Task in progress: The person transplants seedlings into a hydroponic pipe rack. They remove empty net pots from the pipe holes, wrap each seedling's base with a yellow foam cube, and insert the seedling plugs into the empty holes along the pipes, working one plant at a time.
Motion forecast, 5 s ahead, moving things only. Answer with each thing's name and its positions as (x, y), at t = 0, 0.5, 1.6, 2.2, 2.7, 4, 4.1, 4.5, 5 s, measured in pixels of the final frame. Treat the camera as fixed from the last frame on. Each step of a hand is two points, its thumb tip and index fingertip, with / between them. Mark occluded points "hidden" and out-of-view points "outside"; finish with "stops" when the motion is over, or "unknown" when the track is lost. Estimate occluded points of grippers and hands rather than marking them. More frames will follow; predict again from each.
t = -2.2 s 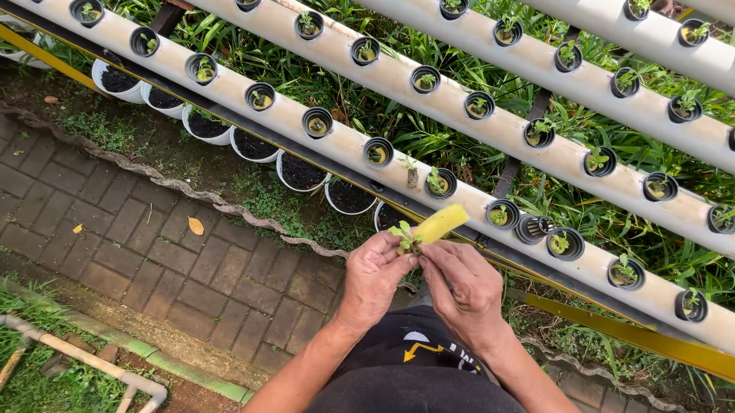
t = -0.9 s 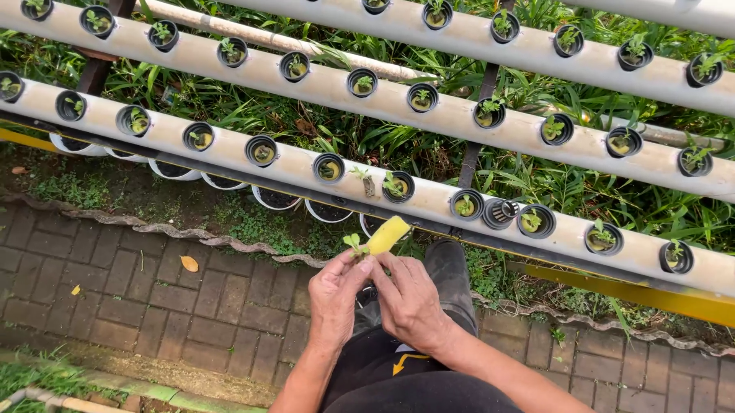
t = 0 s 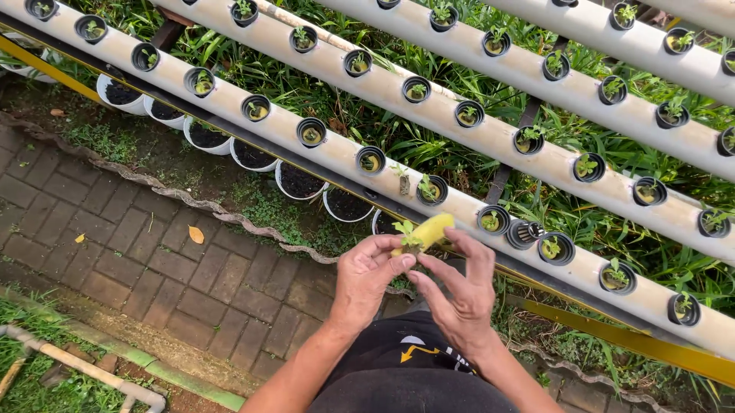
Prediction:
yellow foam strip: (430, 232) (424, 245) (439, 264) (440, 261) (451, 253) (428, 306) (433, 312) (396, 338) (374, 342)
green seedling with root plug: (408, 236) (424, 241) (426, 236) (425, 241) (436, 241) (417, 285) (418, 293) (383, 325) (357, 339)
left hand: (406, 259)/(404, 241) (408, 263)/(412, 244) (412, 252)/(411, 237) (415, 264)/(420, 245) (433, 260)/(437, 243) (416, 310)/(419, 294) (413, 316)/(419, 300) (383, 348)/(390, 324) (367, 357)/(369, 337)
right hand: (416, 276)/(426, 254) (430, 264)/(439, 254) (430, 269)/(429, 254) (430, 264)/(433, 246) (457, 256)/(462, 243) (441, 318)/(434, 303) (433, 323)/(433, 307) (393, 342)/(400, 334) (371, 347)/(373, 344)

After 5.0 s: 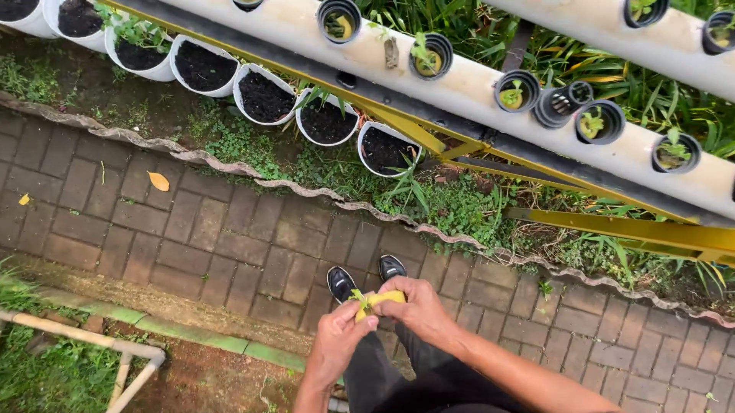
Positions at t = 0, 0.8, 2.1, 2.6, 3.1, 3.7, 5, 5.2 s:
yellow foam strip: (380, 301) (338, 238) (301, 195) (345, 214) (402, 268) (434, 305) (468, 248) (465, 242)
green seedling with root plug: (361, 299) (324, 246) (283, 207) (323, 223) (364, 271) (386, 298) (464, 228) (458, 221)
dark red wick strip: hidden hidden (375, 186) (345, 244) (396, 286) (415, 315) hidden hidden
left hand: (374, 318)/(374, 296) (338, 246)/(335, 244) (297, 207)/(299, 208) (332, 228)/(337, 224) (380, 284)/(389, 272) (399, 311)/(415, 297) (440, 243)/(439, 214) (443, 238)/(446, 221)
right hand: (378, 307)/(379, 302) (413, 208)/(406, 194) (376, 188)/(377, 187) (365, 258)/(356, 243) (411, 305)/(406, 283) (431, 340)/(427, 332) (482, 253)/(486, 241) (471, 244)/(474, 231)

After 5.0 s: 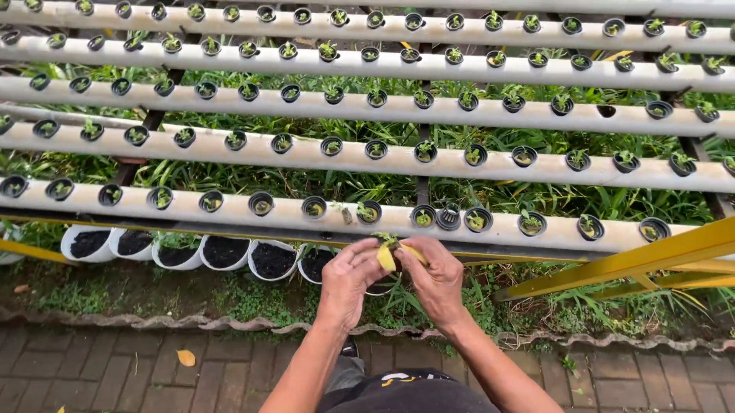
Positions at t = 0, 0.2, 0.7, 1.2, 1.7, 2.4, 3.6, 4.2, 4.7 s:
yellow foam strip: (396, 256) (398, 256) (404, 246) (433, 232) (505, 248) (484, 226) (457, 264) hidden hidden
green seedling with root plug: (387, 241) (387, 242) (397, 239) (432, 225) (514, 238) (500, 218) (461, 259) (421, 270) (432, 278)
black slotted net pot: (449, 218) (449, 218) (449, 218) (449, 218) (441, 220) (439, 250) (449, 270) (420, 277) (431, 283)
left hand: (373, 257)/(372, 241) (379, 257)/(381, 247) (392, 254)/(394, 246) (420, 254)/(424, 228) (441, 231)/(445, 209) (424, 263)/(429, 241) (438, 282)/(447, 259) (425, 288)/(425, 245) (432, 295)/(438, 267)
right hand: (404, 253)/(405, 244) (401, 255)/(400, 245) (419, 252)/(414, 240) (425, 248)/(427, 233) (505, 258)/(508, 243) (503, 238)/(505, 223) (457, 277)/(454, 268) (426, 278)/(430, 276) (432, 287)/(439, 296)

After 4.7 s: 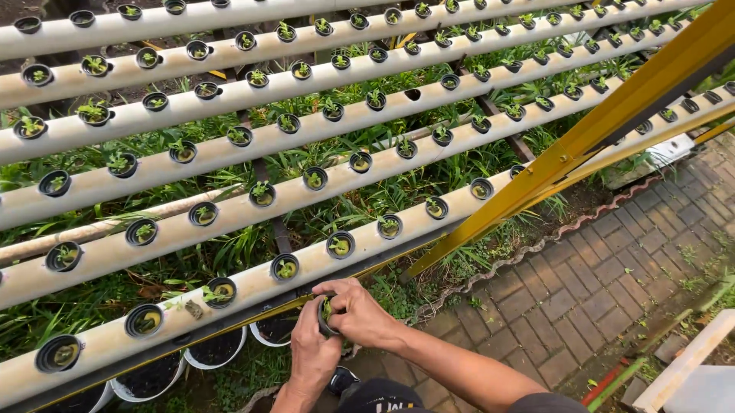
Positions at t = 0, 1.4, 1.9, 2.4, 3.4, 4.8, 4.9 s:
green seedling with root plug: (328, 309) (437, 41) (419, 68) (401, 92) stops
black slotted net pot: (328, 315) (436, 41) (418, 68) (401, 93) stops
black slotted net pot: (219, 293) (219, 293) (219, 293) (219, 293) (219, 293) (219, 293) (215, 308)
leafy green seedling sprig: (211, 295) (211, 295) (211, 295) (211, 295) (211, 295) (239, 288) (238, 290)
right hand: (331, 322)/(341, 325) (433, 49)/(433, 44) (418, 79)/(425, 68) (305, 240)/(298, 234) (251, 293)/(251, 286) (243, 299)/(248, 298) (243, 299)/(250, 295)

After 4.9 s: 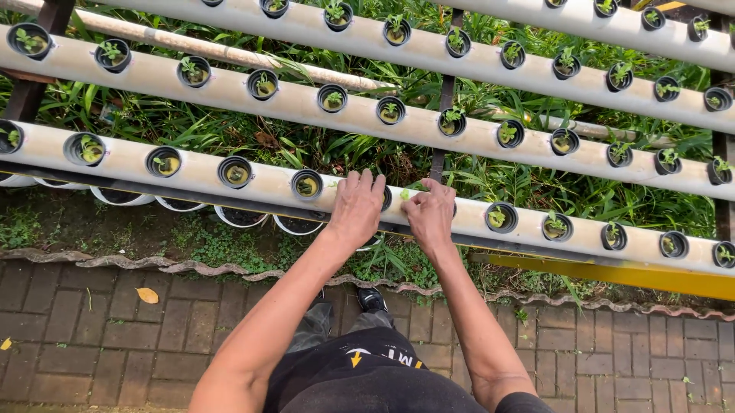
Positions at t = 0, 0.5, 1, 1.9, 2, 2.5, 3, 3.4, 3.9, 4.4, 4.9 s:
black slotted net pot: (380, 197) (381, 195) (384, 204) (364, 309) (357, 310) (383, 223) (349, 251) stops
yellow foam strip: (374, 196) (375, 201) (376, 207) (358, 298) (349, 297) (303, 283) (336, 271) (349, 263) (356, 268) (363, 258) (369, 268)
leafy green seedling sprig: (407, 195) (412, 194) (411, 213) stops
brown root plug: hidden hidden hidden (353, 305) (342, 303) (290, 286) (314, 275) (335, 266) (359, 274) (367, 265) (375, 274)
left hand: (372, 208)/(378, 178) (382, 214)/(388, 177) (383, 227)/(380, 183) (366, 322)/(360, 299) (354, 314)/(353, 296) (303, 294)/(299, 279) (317, 269)/(324, 257) (339, 278)/(335, 252) (352, 292)/(350, 271) (363, 280)/(353, 264) (370, 286)/(363, 274)
right hand: (405, 205)/(412, 205) (402, 212)/(418, 199) (409, 222)/(430, 190) (377, 284)/(366, 289) (376, 288)/(378, 290) (380, 227)/(388, 209) (328, 314)/(325, 279) (355, 287)/(347, 262) (369, 280)/(366, 273) (369, 287)/(372, 270) (379, 285)/(382, 277)

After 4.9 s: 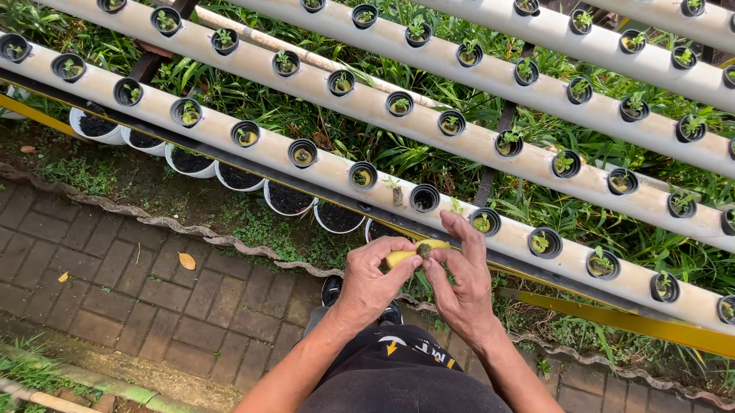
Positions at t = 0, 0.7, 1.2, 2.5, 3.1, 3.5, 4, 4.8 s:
yellow foam strip: (412, 252) (395, 255) (384, 275) (377, 261) (395, 245) (402, 244) (407, 249) (388, 263)
leafy green seedling sprig: (457, 206) (457, 206) (457, 206) (457, 206) (457, 206) (457, 206) (457, 206) (480, 223)
brown root plug: (424, 250) (411, 253) (383, 269) (398, 260) (392, 246) (394, 247) (399, 248) (381, 263)
dark red wick strip: hidden hidden (382, 288) (385, 261) hidden hidden hidden hidden
left hand: (417, 261)/(411, 249) (404, 262)/(402, 243) (381, 275)/(382, 263) (384, 284)/(393, 254) (392, 260)/(385, 235) (392, 265)/(393, 236) (398, 257)/(406, 239) (382, 269)/(386, 251)
right hand: (426, 261)/(431, 253) (415, 264)/(415, 255) (452, 250)/(458, 245) (409, 270)/(402, 259) (394, 259)/(400, 244) (402, 266)/(401, 253) (403, 274)/(405, 256) (479, 234)/(484, 233)

